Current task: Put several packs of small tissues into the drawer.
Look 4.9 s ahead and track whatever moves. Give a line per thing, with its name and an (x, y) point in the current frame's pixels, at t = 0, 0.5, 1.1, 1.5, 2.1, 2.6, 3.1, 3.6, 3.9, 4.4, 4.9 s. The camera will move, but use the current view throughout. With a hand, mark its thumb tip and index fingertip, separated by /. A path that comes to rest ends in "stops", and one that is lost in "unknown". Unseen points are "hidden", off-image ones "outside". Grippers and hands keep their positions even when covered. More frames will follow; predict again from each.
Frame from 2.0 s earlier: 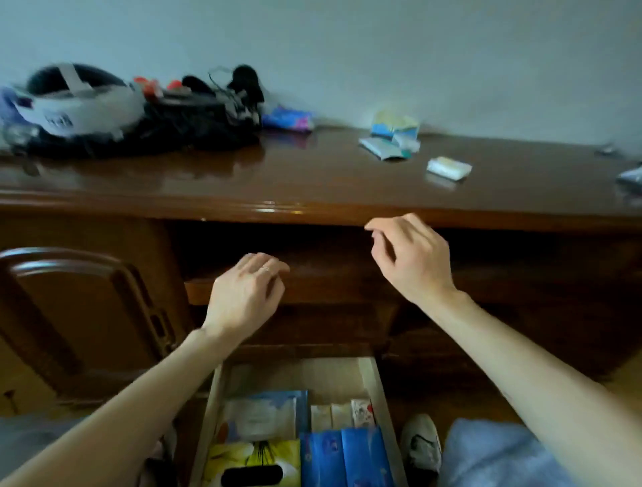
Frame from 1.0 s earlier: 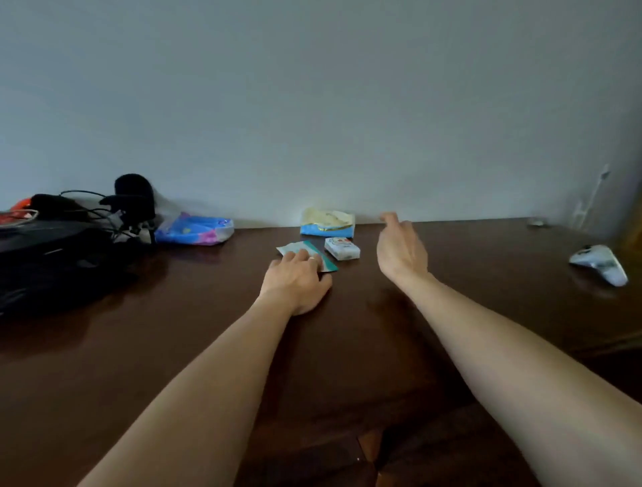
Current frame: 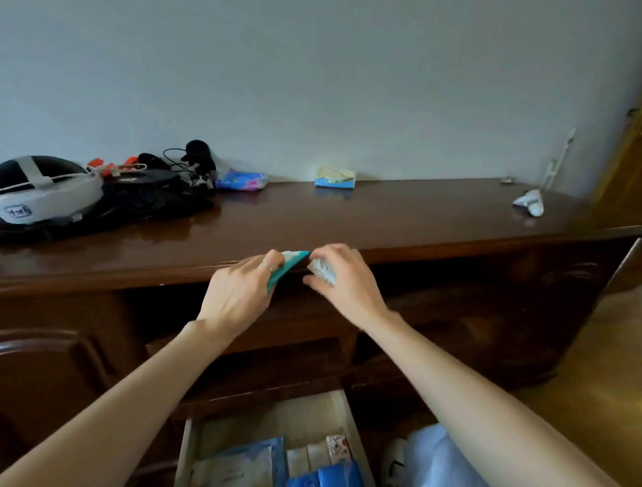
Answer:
teal and white wet wipe packet: (286, 266) (248, 418) (221, 471) (224, 481) (248, 458) (255, 453) (235, 423) (236, 473) stops
small white tissue pack with red cartoon print: (322, 270) (316, 391) (237, 445) (243, 459) (266, 436) (267, 430) (291, 451) stops
small cream tissue pack: hidden (336, 415) (326, 437) (320, 451) (312, 450) stops
left hand: (273, 276)/(278, 258) (251, 404)/(258, 401) (239, 441)/(230, 452) (242, 452)/(234, 459) (261, 437)/(258, 442) (263, 432)/(267, 442) (230, 435)/(234, 417) (231, 481)/(233, 447) (235, 480)/(238, 443) (258, 467)/(247, 448) (250, 466)/(242, 453)
right hand: (306, 280)/(312, 258) (310, 375)/(320, 376) (326, 442)/(329, 413) (321, 442)/(328, 425) (314, 436)/(313, 441) (271, 430)/(268, 429) (298, 442)/(283, 454) (295, 457)/(290, 444) (295, 463)/(290, 450) (289, 459)/(297, 450) (291, 460)/(298, 447)

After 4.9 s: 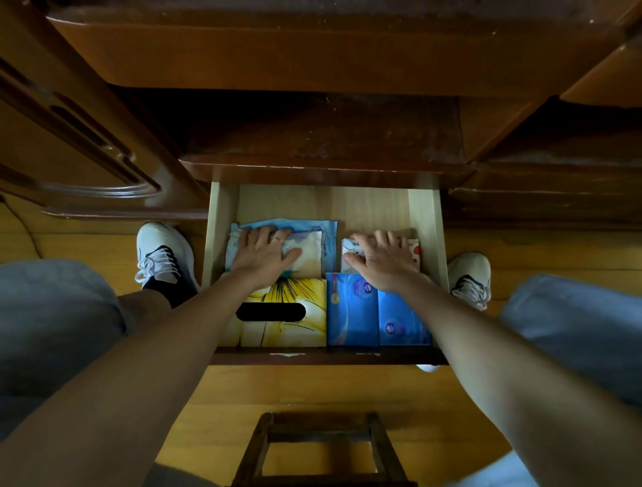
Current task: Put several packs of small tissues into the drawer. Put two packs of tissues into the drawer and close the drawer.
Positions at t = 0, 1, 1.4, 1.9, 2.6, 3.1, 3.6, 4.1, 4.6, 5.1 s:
teal and white wet wipe packet: (281, 253) (254, 257) stops
blue tissue pack with pink flowers: hidden outside outside outside outside hidden outside outside (283, 6) (308, 290)
yellow and light blue tissue pack: hidden outside outside outside outside outside outside outside (515, 78) (352, 259)
left hand: (297, 247)/(287, 228) (267, 149)/(278, 145) unknown
right hand: (347, 253)/(356, 237) (384, 154)/(366, 154) unknown

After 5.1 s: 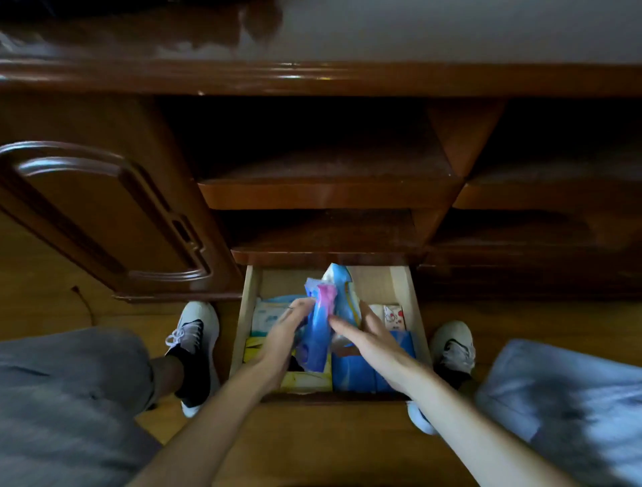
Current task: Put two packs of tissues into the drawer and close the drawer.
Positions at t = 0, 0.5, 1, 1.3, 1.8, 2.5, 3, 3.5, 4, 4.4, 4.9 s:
blue tissue pack with pink flowers: (317, 324) (311, 326) (300, 317) (306, 313) (302, 314) (323, 321) (368, 298) (368, 305) (370, 306) (368, 308) (368, 290)
yellow and light blue tissue pack: (343, 296) (348, 289) (367, 287) (369, 286) (365, 288) (367, 282) stops
left hand: (315, 305)/(325, 305) (311, 327)/(302, 319) (292, 323)/(271, 300) (300, 321)/(286, 305) (296, 318)/(278, 307) (303, 333)/(295, 319) (342, 303)/(336, 297) (360, 324)/(341, 305) (358, 323)/(337, 299) (337, 319)/(329, 300) (284, 408)/(291, 386)
right hand: (324, 313)/(325, 302) (362, 302)/(361, 295) (377, 306)/(370, 290) (377, 306)/(370, 280) (359, 307)/(353, 298) (343, 325)/(345, 300) (394, 305)/(397, 278) (376, 320)/(371, 285) (376, 318)/(368, 288) (371, 326)/(370, 307) (378, 401)/(374, 388)

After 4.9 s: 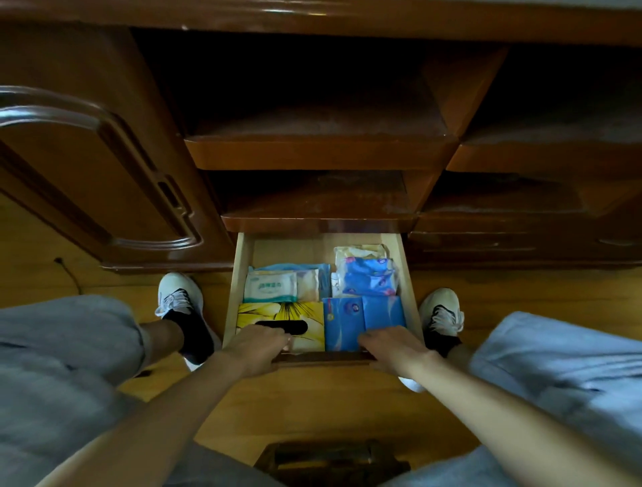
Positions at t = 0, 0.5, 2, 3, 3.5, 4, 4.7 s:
wooden drawer: (323, 299) (319, 283) (320, 268) (319, 269) (319, 270) (320, 270) (319, 250)
left hand: (278, 367)/(285, 347) (271, 332)/(277, 320) (320, 261)/(312, 245) (292, 301)/(286, 290) (283, 330)/(281, 302) (254, 317)/(247, 316) (262, 273)/(247, 268)
right hand: (369, 359)/(365, 347) (361, 334)/(356, 321) (337, 311)/(341, 313) (351, 268)/(364, 277) (364, 289)/(364, 280) (397, 305)/(381, 312) (376, 270)/(385, 272)

